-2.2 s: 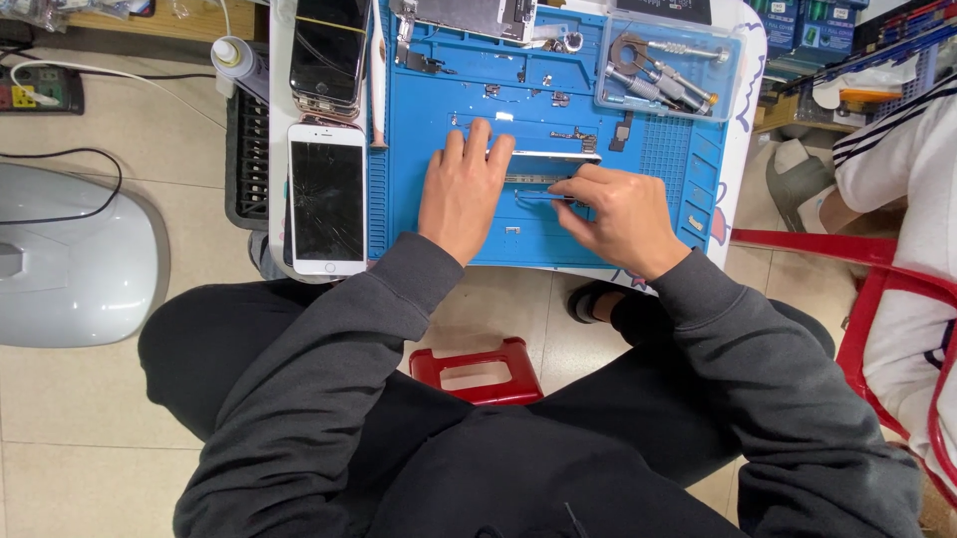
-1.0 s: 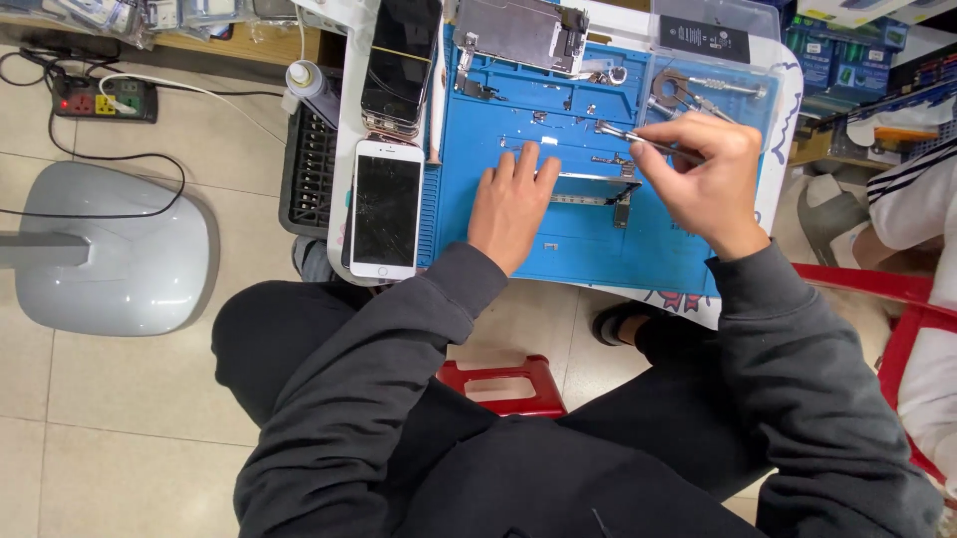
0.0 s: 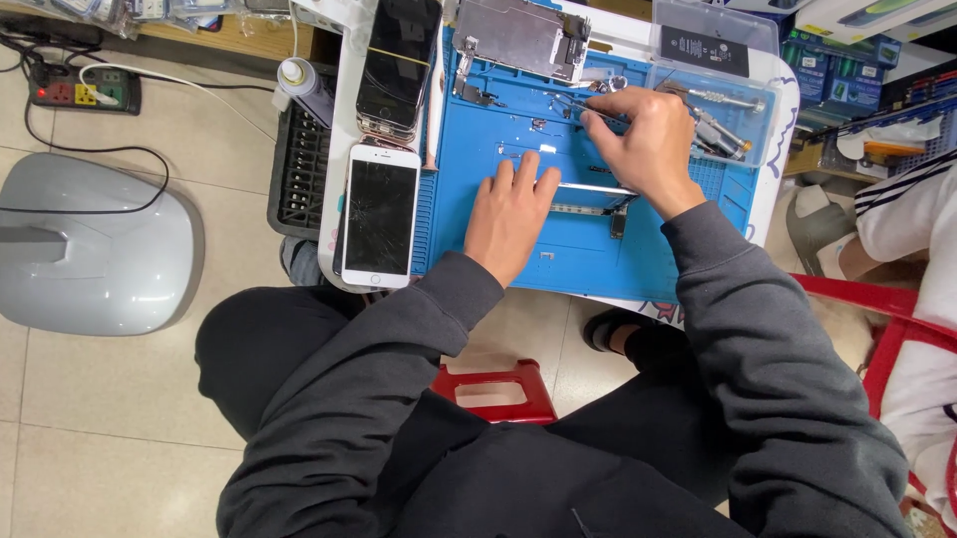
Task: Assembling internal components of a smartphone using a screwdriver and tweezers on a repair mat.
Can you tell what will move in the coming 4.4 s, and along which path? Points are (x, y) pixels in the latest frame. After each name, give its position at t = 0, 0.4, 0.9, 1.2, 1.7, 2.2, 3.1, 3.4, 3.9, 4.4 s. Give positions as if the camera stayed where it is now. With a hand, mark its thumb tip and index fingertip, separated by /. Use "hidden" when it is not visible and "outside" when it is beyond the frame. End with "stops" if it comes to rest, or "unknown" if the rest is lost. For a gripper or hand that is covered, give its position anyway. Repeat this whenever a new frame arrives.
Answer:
metal tweezers: (589, 108) (594, 113) (588, 109) (594, 110) (590, 109) (592, 112) (689, 112) (754, 168) (733, 200) (731, 195)
right hand: (588, 111)/(589, 107) (592, 114)/(590, 112) (586, 111)/(585, 107) (593, 111)/(591, 110) (589, 110)/(588, 106) (588, 112)/(587, 107) (673, 109)/(682, 111) (750, 166)/(752, 166) (720, 194)/(732, 198) (747, 133)/(757, 136)

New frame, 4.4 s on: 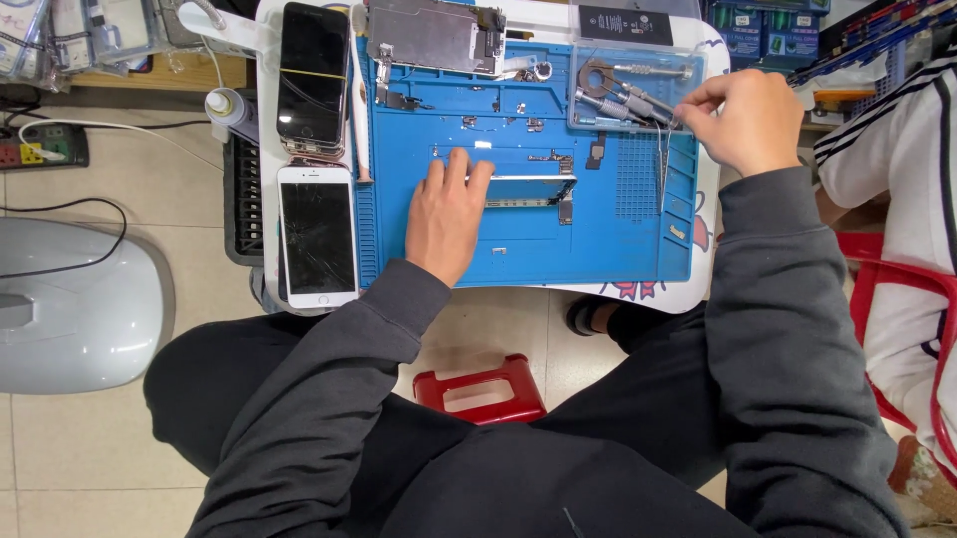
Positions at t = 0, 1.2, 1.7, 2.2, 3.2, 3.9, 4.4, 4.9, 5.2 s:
grey-handled precision screwdriver: (637, 106) (557, 174) (520, 181) (523, 179) (521, 181) (511, 181) (501, 185) stops
left hand: (450, 192)/(481, 174) (465, 187)/(482, 173) stops
right hand: (677, 103)/(688, 105) (557, 158)/(555, 159) (511, 177)/(518, 177) (514, 176)/(522, 175) (514, 179)/(521, 177) (509, 175)/(500, 170) (506, 166)/(506, 173) (502, 162)/(498, 167) (510, 166)/(488, 157)

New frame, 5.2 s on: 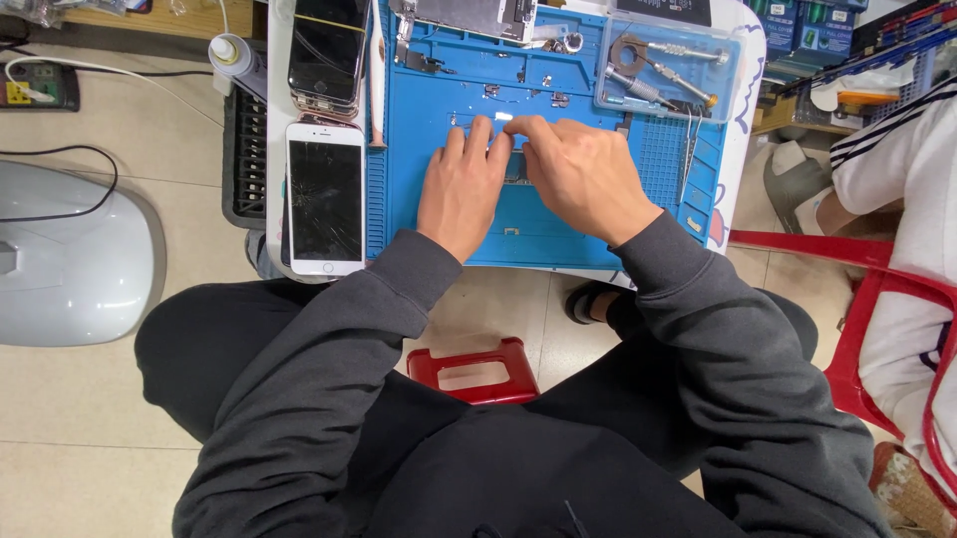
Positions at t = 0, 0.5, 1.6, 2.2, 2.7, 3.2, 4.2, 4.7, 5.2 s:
right hand: (536, 140)/(515, 128) (541, 145)/(528, 129) (532, 148)/(522, 134) (527, 150)/(524, 139) (537, 155)/(529, 147) (541, 147)/(534, 147) (544, 149)/(527, 143) stops

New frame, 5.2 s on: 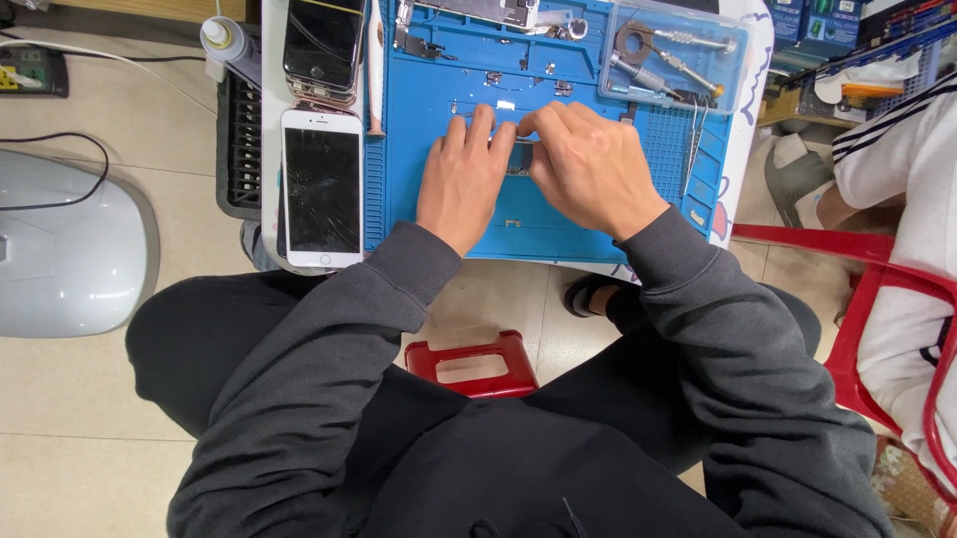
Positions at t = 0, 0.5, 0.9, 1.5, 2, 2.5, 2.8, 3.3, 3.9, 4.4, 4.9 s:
grey-handled precision screwdriver: (529, 154) (527, 153) (530, 156) (527, 172) (528, 173) (528, 174) (529, 176) (586, 160) (747, 57) (621, 121) (536, 150)
left hand: (486, 149)/(501, 136) (484, 153)/(501, 134) (485, 154)/(503, 137) (486, 152)/(502, 142) (492, 165)/(502, 141) (500, 181)/(505, 136) (501, 180)/(504, 137) (480, 160)/(502, 135) (493, 164)/(503, 132) (491, 160)/(505, 134) (487, 158)/(504, 138)
right hand: (538, 139)/(528, 135) (539, 139)/(530, 138) (545, 139)/(533, 137) (537, 154)/(532, 156) (537, 156)/(536, 156) (534, 151)/(536, 157) (537, 152)/(539, 161) (596, 127)/(593, 129) (782, 43)/(774, 42) (633, 96)/(629, 102) (533, 142)/(536, 144)

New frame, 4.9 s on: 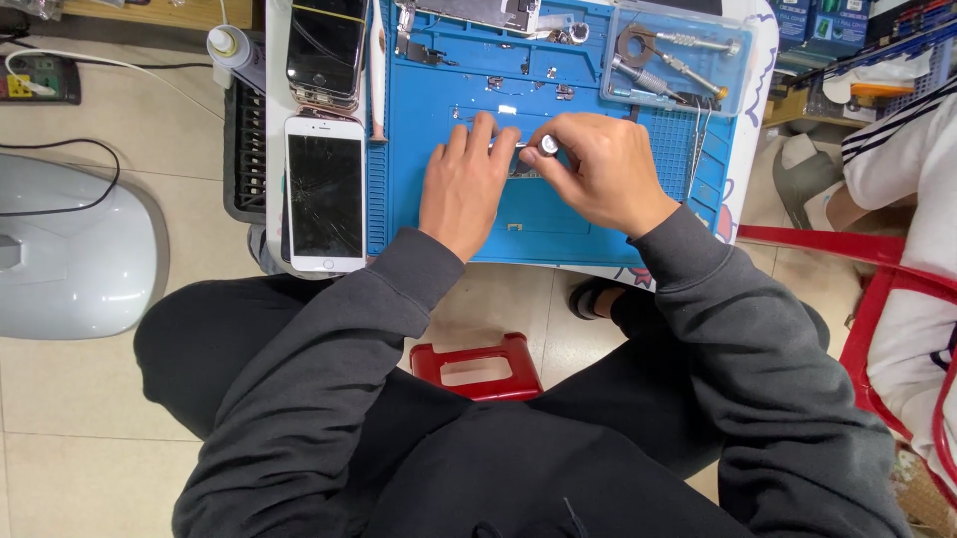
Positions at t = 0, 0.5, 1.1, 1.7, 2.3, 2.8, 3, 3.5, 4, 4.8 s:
grey-handled precision screwdriver: (538, 152) (535, 154) (534, 154) (534, 154) (532, 155) (517, 156) stops
left hand: (490, 160)/(507, 140) (489, 158)/(510, 138) (489, 160)/(513, 136) (487, 160)/(510, 137) (486, 160)/(508, 137) (484, 165)/(497, 132) stops
right hand: (535, 145)/(538, 147) (534, 149)/(535, 150) (529, 148)/(535, 152) (530, 148)/(534, 152) (527, 150)/(525, 145) (516, 137)/(516, 140) (525, 132)/(510, 129) (529, 118)/(517, 118) (534, 124)/(518, 116) (533, 136)/(517, 129)

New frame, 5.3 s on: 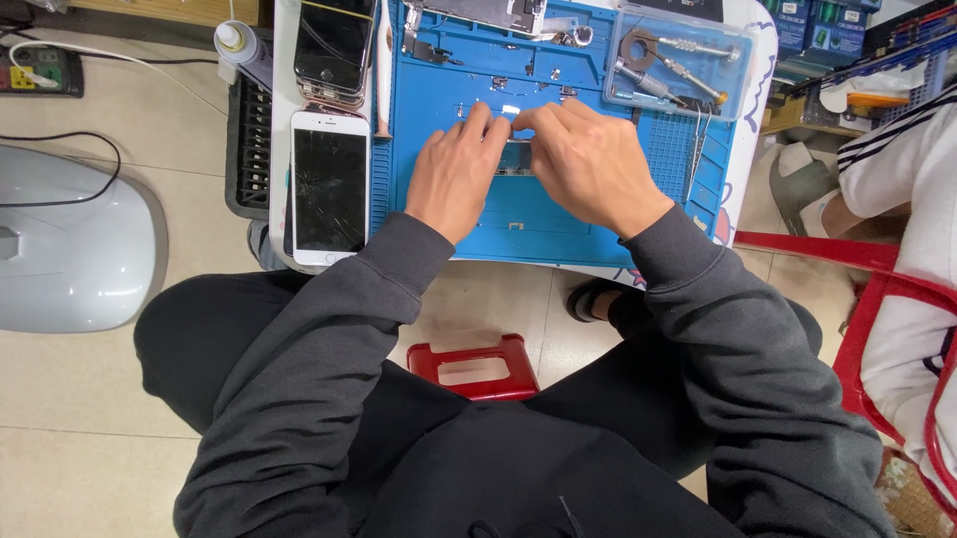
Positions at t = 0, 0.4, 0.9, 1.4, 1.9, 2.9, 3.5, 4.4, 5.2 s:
grey-handled precision screwdriver: (529, 154) (528, 151) (530, 154) (521, 172) (520, 172) (525, 173) (640, 100) (743, 33) (683, 81)
left hand: (473, 153)/(499, 129) (472, 152)/(498, 128) (478, 147)/(497, 129) (483, 151)/(496, 141) (482, 148)/(495, 142) (499, 182)/(498, 139) (505, 178)/(497, 137) (493, 164)/(498, 133) (471, 143)/(498, 134)
right hand: (547, 131)/(526, 128) (523, 138)/(525, 129) (549, 131)/(527, 123) (532, 152)/(517, 146) (532, 151)/(517, 145) (536, 152)/(526, 149) (677, 67)/(655, 59) (780, 26)/(760, 20) (699, 86)/(698, 76)

